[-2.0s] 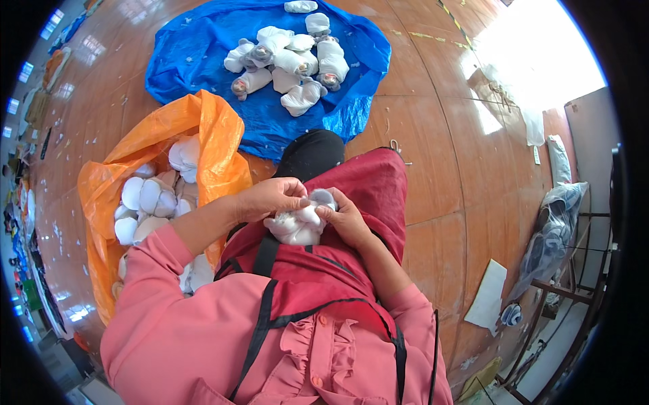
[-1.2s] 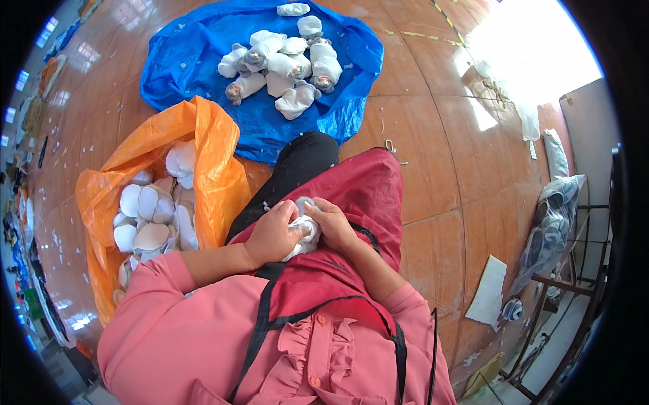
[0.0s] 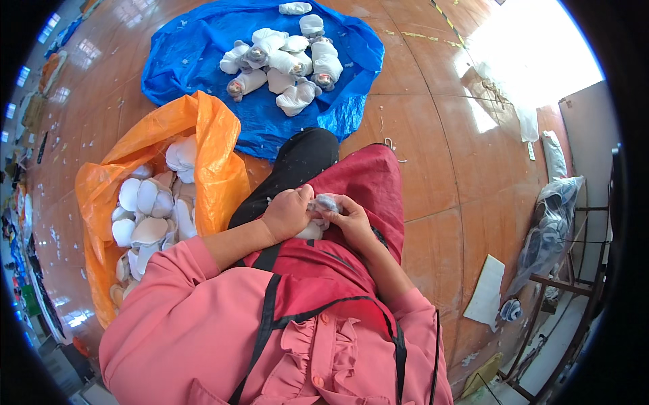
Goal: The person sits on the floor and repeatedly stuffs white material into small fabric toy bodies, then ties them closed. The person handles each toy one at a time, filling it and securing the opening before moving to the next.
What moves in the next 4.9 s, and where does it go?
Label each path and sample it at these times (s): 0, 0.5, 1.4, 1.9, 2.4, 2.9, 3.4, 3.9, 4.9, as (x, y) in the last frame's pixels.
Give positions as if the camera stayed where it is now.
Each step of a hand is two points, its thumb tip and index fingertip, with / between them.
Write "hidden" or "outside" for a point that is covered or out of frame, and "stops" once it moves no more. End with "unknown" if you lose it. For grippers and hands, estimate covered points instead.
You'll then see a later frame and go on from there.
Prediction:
white and grey fabric toy body: (318, 214) (322, 235) (323, 227) (325, 247) (315, 260) (328, 262) (318, 251) (320, 253) (325, 242)
left hand: (317, 211)/(309, 196) (310, 240)/(317, 224) (316, 227)/(325, 209) (325, 254)/(342, 215) (305, 263)/(302, 245) (315, 277)/(300, 257) (325, 247)/(316, 233) (318, 254)/(297, 242) (323, 234)/(322, 216)
right hand: (324, 212)/(324, 200) (349, 240)/(340, 228) (318, 227)/(319, 211) (344, 255)/(347, 229) (330, 272)/(336, 253) (335, 268)/(323, 252) (333, 244)/(331, 230) (329, 233)/(321, 230) (336, 216)/(335, 217)

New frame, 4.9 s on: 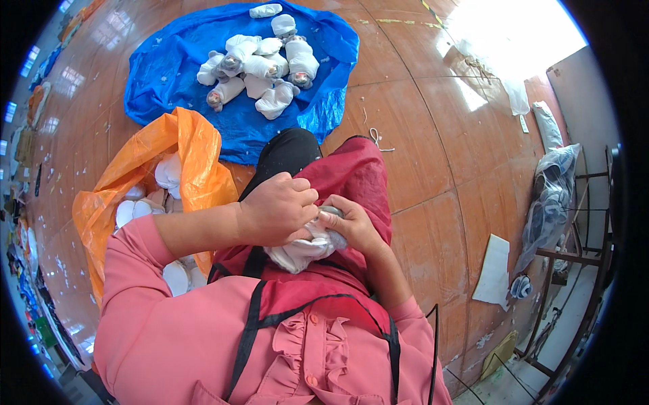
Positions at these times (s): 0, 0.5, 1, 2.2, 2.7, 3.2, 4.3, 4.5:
white and grey fabric toy body: (309, 244) (319, 232) (322, 227) (312, 219) (310, 221) (308, 222) (312, 211) (297, 214)
left hand: (307, 236)/(303, 219) (316, 221)/(308, 213) (313, 229)/(308, 223) (314, 226)/(311, 208) (305, 229)/(303, 209) (312, 231)/(302, 208) (308, 207)/(303, 202) (295, 208)/(293, 181)
right hand: (318, 216)/(319, 217) (332, 204)/(329, 206) (341, 202)/(333, 203) (322, 227)/(322, 189) (323, 207)/(311, 195) (315, 202)/(307, 202) (317, 187)/(314, 188) (316, 186)/(314, 173)

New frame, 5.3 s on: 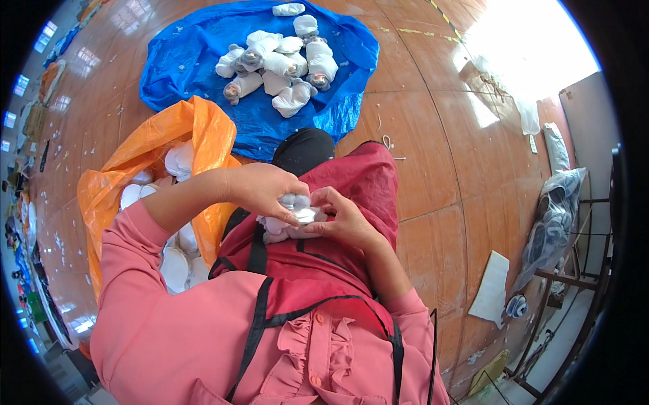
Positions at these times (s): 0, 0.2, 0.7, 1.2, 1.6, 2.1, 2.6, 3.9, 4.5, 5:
white and grey fabric toy body: (294, 217) (299, 217) (291, 228) (292, 228) (305, 223) (298, 199) (301, 200) (305, 205) (304, 209) (314, 192)
left hand: (293, 226)/(302, 201) (296, 227)/(300, 201) (290, 220)/(286, 210) (294, 218)/(291, 210) (305, 205)/(303, 196) (304, 173)/(298, 172) (305, 170)/(303, 178) (300, 170)/(295, 173) (303, 176)/(297, 180) (305, 162)/(293, 166)
right hand: (307, 227)/(312, 198) (304, 231)/(307, 205) (303, 225)/(302, 215) (299, 234)/(306, 219) (310, 223)/(312, 219) (308, 204)/(318, 207) (312, 214)/(319, 217) (312, 201)/(323, 207) (317, 219)/(326, 224) (322, 199)/(327, 180)

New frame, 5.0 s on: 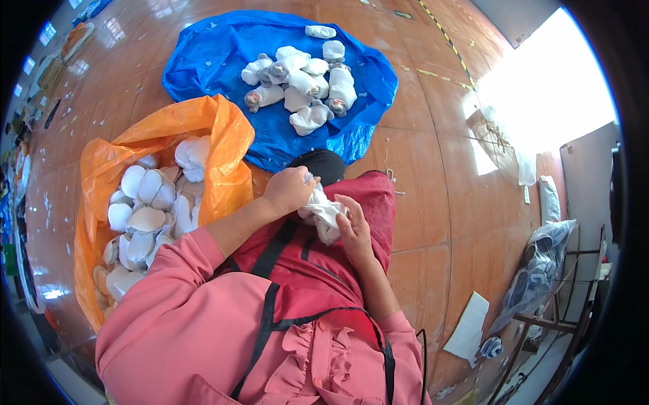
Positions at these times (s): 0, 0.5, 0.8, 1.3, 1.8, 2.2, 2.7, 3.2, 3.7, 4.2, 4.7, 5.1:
white and grey fabric toy body: (321, 210) (328, 219) (327, 220) (321, 196) (321, 196) (322, 199) (308, 206) (301, 215) (301, 220) (304, 224) (299, 226) (307, 218)
left hand: (317, 180)/(305, 182) (334, 202)/(342, 178) (339, 199)/(331, 180) (322, 169)/(310, 165) (321, 173)/(321, 177) (324, 176)/(325, 179) (324, 175)/(323, 178) (321, 182)/(316, 180) (307, 217)/(314, 197) (310, 225)/(319, 208) (315, 218)/(318, 212) (313, 197)/(311, 194)
right hand: (329, 217)/(336, 200) (347, 214)/(336, 204) (342, 211)/(330, 205) (315, 220)/(325, 202) (328, 193)/(335, 189) (339, 190)/(334, 191) (329, 197)/(319, 196) (314, 215)/(316, 201) (311, 232)/(316, 219) (326, 236)/(328, 232) (302, 230)/(317, 235) (312, 223)/(325, 233)

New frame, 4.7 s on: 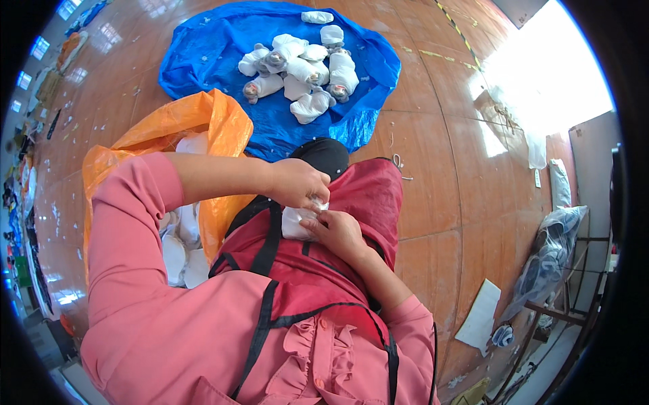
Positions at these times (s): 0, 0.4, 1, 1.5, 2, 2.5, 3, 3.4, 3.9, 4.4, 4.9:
white and grey fabric toy body: (301, 220) (309, 211) (302, 221) (303, 207) (308, 199) (309, 189) (313, 185) (316, 194) (315, 214) stops
left hand: (317, 210)/(320, 204) (314, 189)/(312, 186) (293, 189)/(298, 194) (305, 188)/(300, 190) (311, 178)/(310, 183) (294, 165)/(302, 166) (293, 163)/(307, 171) (307, 181)/(305, 173) (326, 209)/(325, 191) (334, 188)/(325, 177) (333, 192)/(324, 179)
right hand: (304, 224)/(321, 228) (314, 216)/(328, 226) (319, 233)/(334, 239) (312, 228)/(319, 214) (318, 213)/(325, 212) (322, 209)/(331, 209) (326, 207)/(334, 199) (322, 210)/(336, 190) (326, 217)/(332, 200) (324, 216)/(329, 203) (319, 222)/(328, 200)

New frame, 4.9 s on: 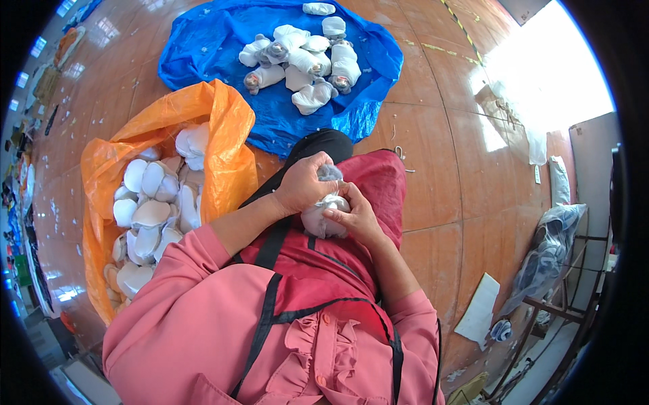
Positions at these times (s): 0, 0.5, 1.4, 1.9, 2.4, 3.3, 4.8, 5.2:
left hand: (337, 183)/(328, 170) (341, 179)/(331, 164) (329, 168)/(314, 161) (334, 164)/(327, 164) (340, 167)/(333, 158) (343, 162)/(332, 160) (337, 195)/(346, 190) (324, 207)/(328, 200)
right hand: (323, 213)/(331, 191) (320, 205)/(327, 189) (319, 208)/(331, 195) (324, 205)/(334, 188) (326, 200)/(336, 186) (331, 197)/(343, 190) (337, 209)/(346, 196) (336, 224)/(342, 208)

